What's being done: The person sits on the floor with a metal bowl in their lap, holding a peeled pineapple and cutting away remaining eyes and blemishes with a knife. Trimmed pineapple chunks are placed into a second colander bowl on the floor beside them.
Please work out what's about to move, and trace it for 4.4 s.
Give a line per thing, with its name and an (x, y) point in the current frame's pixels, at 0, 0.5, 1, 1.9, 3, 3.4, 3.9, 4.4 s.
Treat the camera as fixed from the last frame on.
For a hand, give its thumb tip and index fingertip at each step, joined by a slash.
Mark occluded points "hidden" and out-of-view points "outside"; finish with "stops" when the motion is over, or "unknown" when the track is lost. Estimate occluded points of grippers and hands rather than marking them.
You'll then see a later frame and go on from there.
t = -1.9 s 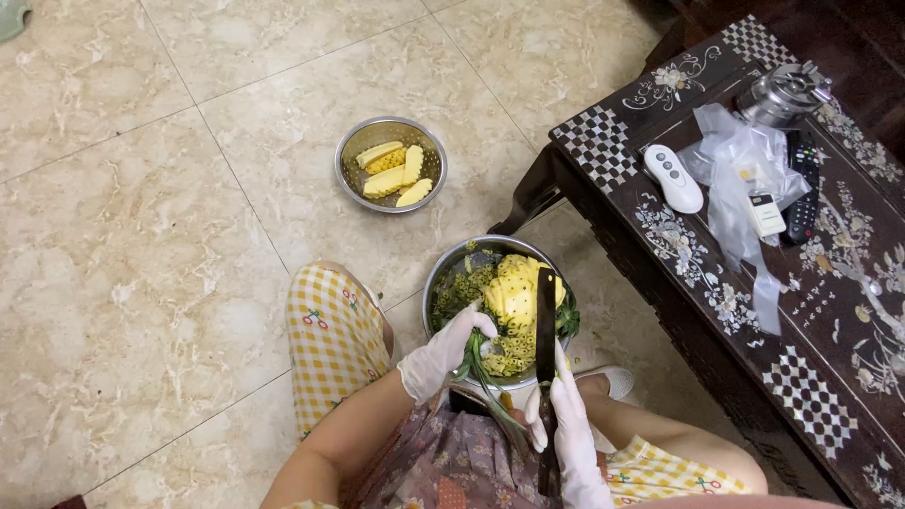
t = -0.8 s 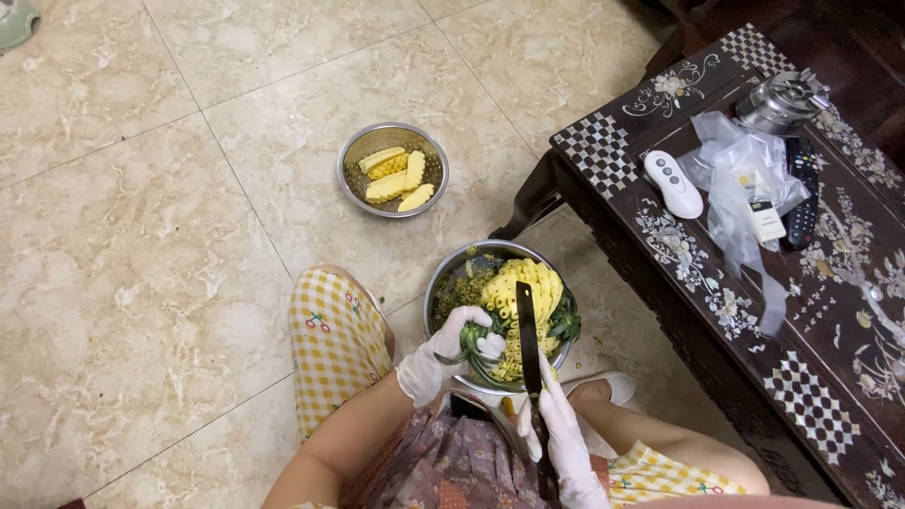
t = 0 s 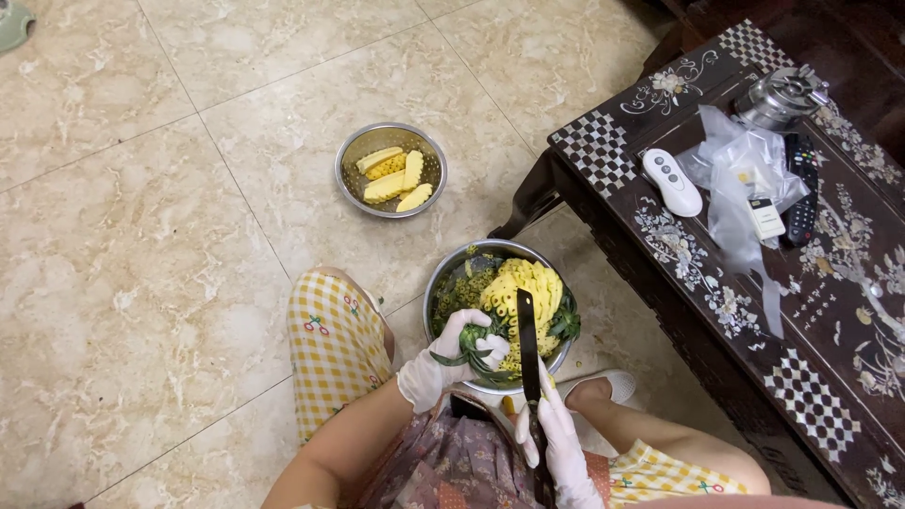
peeled pineapple with spiral grooves: (516, 294) (514, 294) (512, 291) (512, 294) (510, 303) (516, 318) (517, 294) (517, 297)
long dark-bladed knife: (529, 358) (525, 341) (506, 347) (531, 353) (549, 339) (541, 345) (533, 349) (522, 364)
left hand: (485, 317)/(486, 334) (483, 318)/(484, 335) (477, 313)/(477, 331) (483, 331)/(477, 350) (484, 347)/(486, 306) (490, 358)/(490, 302) (489, 336)/(494, 305) (489, 331)/(486, 347)
right hand: (542, 400)/(535, 362) (535, 383)/(542, 340) (513, 394)/(534, 351) (546, 391)/(538, 352) (561, 376)/(556, 338) (554, 380)/(547, 341) (540, 405)/(559, 362) (532, 405)/(532, 363)

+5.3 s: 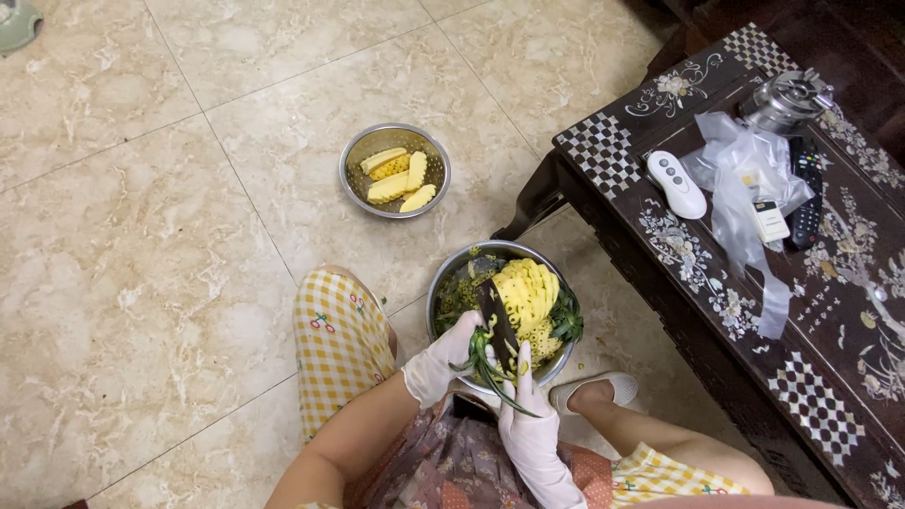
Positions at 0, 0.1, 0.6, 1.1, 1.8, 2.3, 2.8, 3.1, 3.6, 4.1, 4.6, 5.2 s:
peeled pineapple with spiral grooves: (523, 294) (523, 294) (527, 294) (518, 299) (524, 303) (525, 308) (522, 310) (523, 313) (521, 306) (518, 311) (536, 354) (505, 300)
long dark-bladed knife: (503, 335) (503, 332) (500, 312) (540, 327) (537, 334) (522, 319) (545, 344) (546, 334) (530, 332) (551, 312) (567, 314) (537, 346)
left hand: (487, 318)/(496, 331) (484, 318)/(497, 328) (490, 328)/(493, 343) (491, 340)/(495, 308) (496, 347)/(502, 297) (497, 355)/(488, 301) (492, 346)/(491, 280) (492, 347)/(497, 282) (488, 340)/(490, 276) (490, 349)/(492, 282) (507, 394)/(502, 305) (486, 348)/(472, 288)
right hand: (507, 385)/(532, 345) (506, 382)/(532, 339) (506, 356)/(530, 315) (544, 361)/(544, 340) (547, 374)/(552, 337) (524, 363)/(544, 323) (558, 380)/(553, 347) (559, 370)/(558, 335) (535, 381)/(552, 341) (557, 353)/(563, 317) (577, 349)/(546, 341) (552, 388)/(547, 348)

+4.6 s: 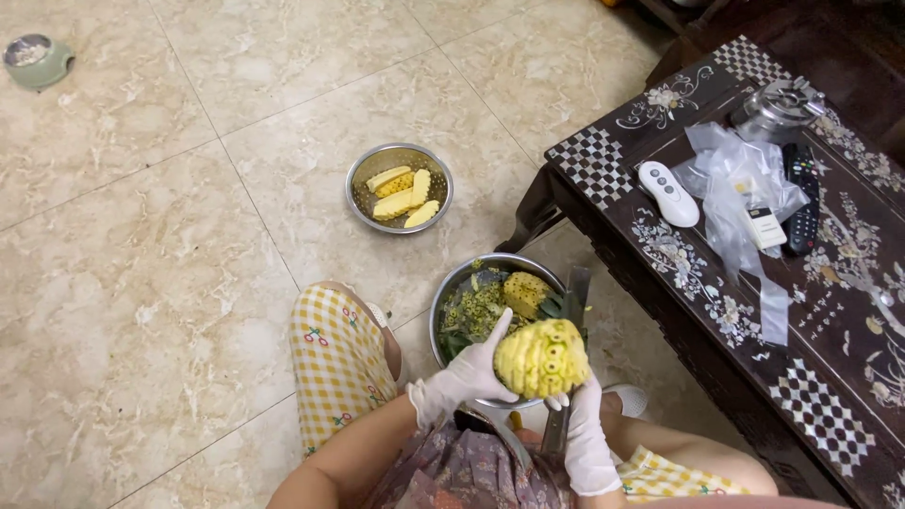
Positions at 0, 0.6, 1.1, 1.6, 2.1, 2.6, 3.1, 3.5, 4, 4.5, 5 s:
peeled pineapple with spiral grooves: (540, 359) (509, 305) (508, 309) (505, 308) (510, 315) (513, 314) (512, 317) (514, 317) (509, 311) (504, 312) (461, 317)
long dark-bladed knife: (573, 320) (538, 350) (534, 321) (522, 334) (523, 302) (569, 345) (555, 331) (555, 318) (531, 332) (543, 300) (505, 344)
left hand: (512, 399)/(506, 310) (490, 353)/(476, 294) (491, 354)/(478, 295) (487, 352)/(473, 296) (496, 359)/(485, 297) (484, 350)/(486, 285) (487, 351)/(491, 286) (478, 345)/(493, 287) (480, 339)/(482, 280) (471, 346)/(479, 286) (458, 339)/(419, 309)
right hand: (583, 354)/(552, 347) (553, 391)/(549, 352) (545, 358)/(550, 321) (531, 387)/(552, 341) (532, 348)/(550, 308) (574, 378)/(572, 349) (566, 367)/(567, 331) (568, 345)/(559, 317) (533, 386)/(554, 346) (548, 337)/(551, 310) (504, 358)/(515, 349)

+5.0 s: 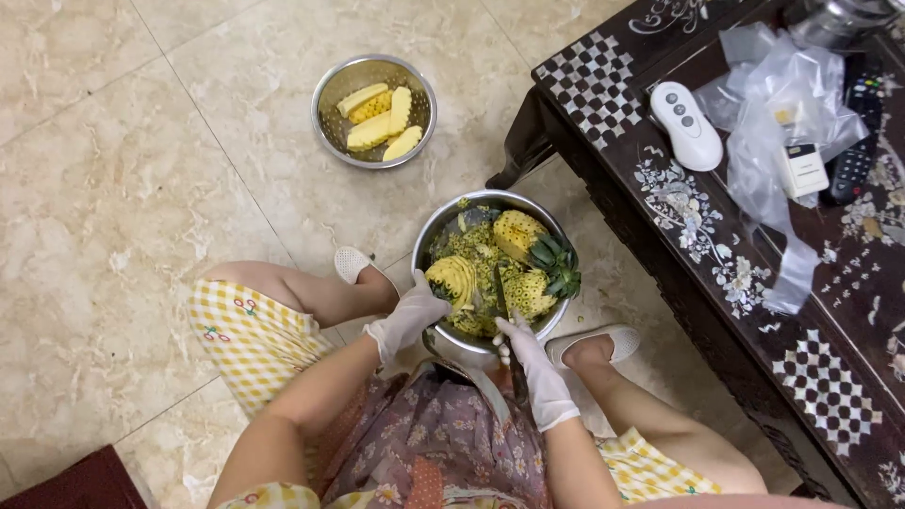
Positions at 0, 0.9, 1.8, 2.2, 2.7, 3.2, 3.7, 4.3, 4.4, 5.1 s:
peeled pineapple with spiral grooves: (452, 281) (452, 257) (451, 277) (449, 279) (447, 278) (452, 274) (444, 288) (447, 280) stops
long dark-bladed knife: (502, 304) (475, 279) (465, 272) (460, 271) (463, 285) (474, 285) (464, 291) (465, 295) stops
left hand: (448, 307)/(408, 272) (466, 280)/(440, 236) (465, 296)/(444, 250) (466, 296)/(446, 252) (462, 300)/(445, 255) (461, 300)/(453, 249) (460, 306)/(448, 261) stops
right hand: (499, 321)/(513, 307) (483, 314)/(497, 299) (476, 309)/(487, 313) (465, 293)/(473, 300) (468, 307)/(479, 311) (477, 305)/(489, 315) (463, 325)/(473, 331) stops

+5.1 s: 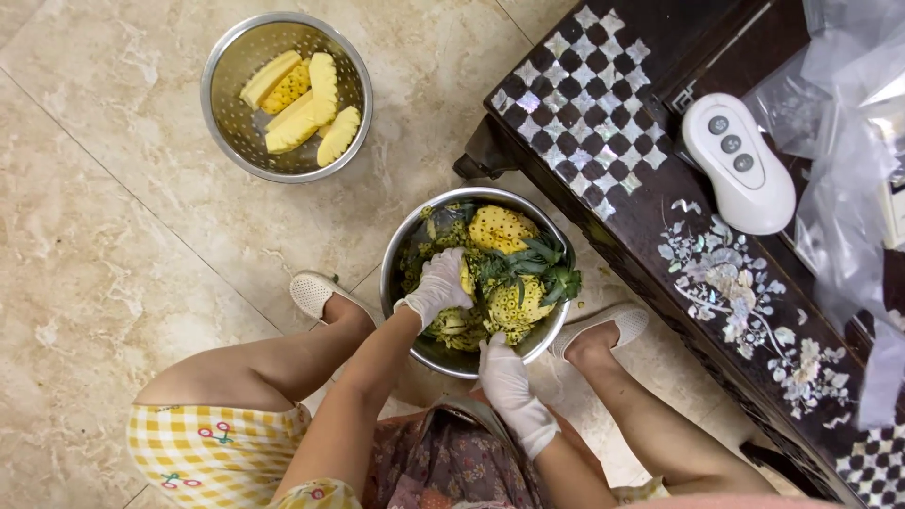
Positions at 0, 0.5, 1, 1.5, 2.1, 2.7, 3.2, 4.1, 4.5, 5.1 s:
peeled pineapple with spiral grooves: (457, 277) (456, 268) (458, 272) (461, 270) (468, 274) (476, 287) (471, 306) (480, 348) (495, 332) (487, 325)
long dark-bladed knife: (481, 304) (472, 287) (476, 299) (476, 287) (495, 294) (504, 343) (490, 323) (521, 332) (536, 347) (526, 287)
left hand: (470, 308)/(459, 247) (467, 298)/(454, 246) (468, 302)/(455, 244) (466, 291)/(456, 243) (474, 302)/(461, 246) (483, 320)/(471, 256) (484, 344)/(469, 274) (478, 376)/(499, 306) (494, 367)/(504, 289) (468, 276)/(502, 296)
right hand: (481, 340)/(495, 344) (469, 304)/(487, 300) (479, 319)/(493, 321) (475, 300)/(483, 301) (497, 305)/(506, 305) (532, 404)/(552, 367) (517, 375)/(534, 334) (521, 351)/(523, 325) (537, 319)/(504, 347) (530, 317)/(515, 305)

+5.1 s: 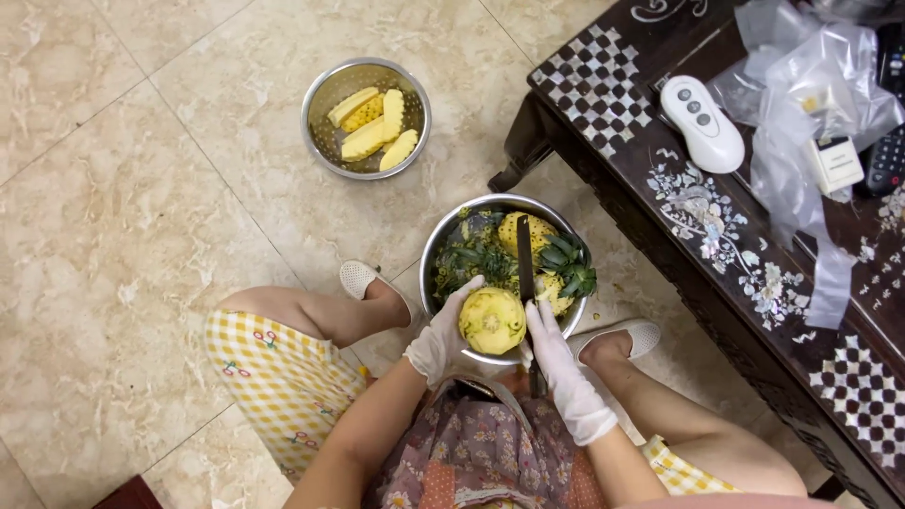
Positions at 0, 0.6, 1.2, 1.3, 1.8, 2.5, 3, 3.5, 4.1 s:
peeled pineapple with spiral grooves: (492, 320) (497, 279) (499, 282) (498, 277) (500, 279) (504, 286) (509, 288) (504, 300) (499, 308)
long dark-bladed knife: (527, 283) (506, 303) (521, 289) (560, 272) (506, 302) (507, 302) (519, 326) (510, 329) (512, 332)
left hand: (479, 274)/(507, 296) (479, 233)/(498, 242) (483, 243)/(506, 254) (481, 240)/(506, 252) (482, 240)/(502, 249) (480, 251)/(506, 258) (478, 245)/(500, 255) (481, 259)/(511, 278) (486, 275)/(502, 292)
right hand: (530, 305)/(518, 302) (524, 358)/(531, 316) (540, 331)/(525, 295) (563, 330)/(556, 291) (524, 358)/(536, 318) (518, 345)/(541, 306) (520, 334)/(538, 307) (513, 333)/(521, 321) (518, 335)/(514, 352)

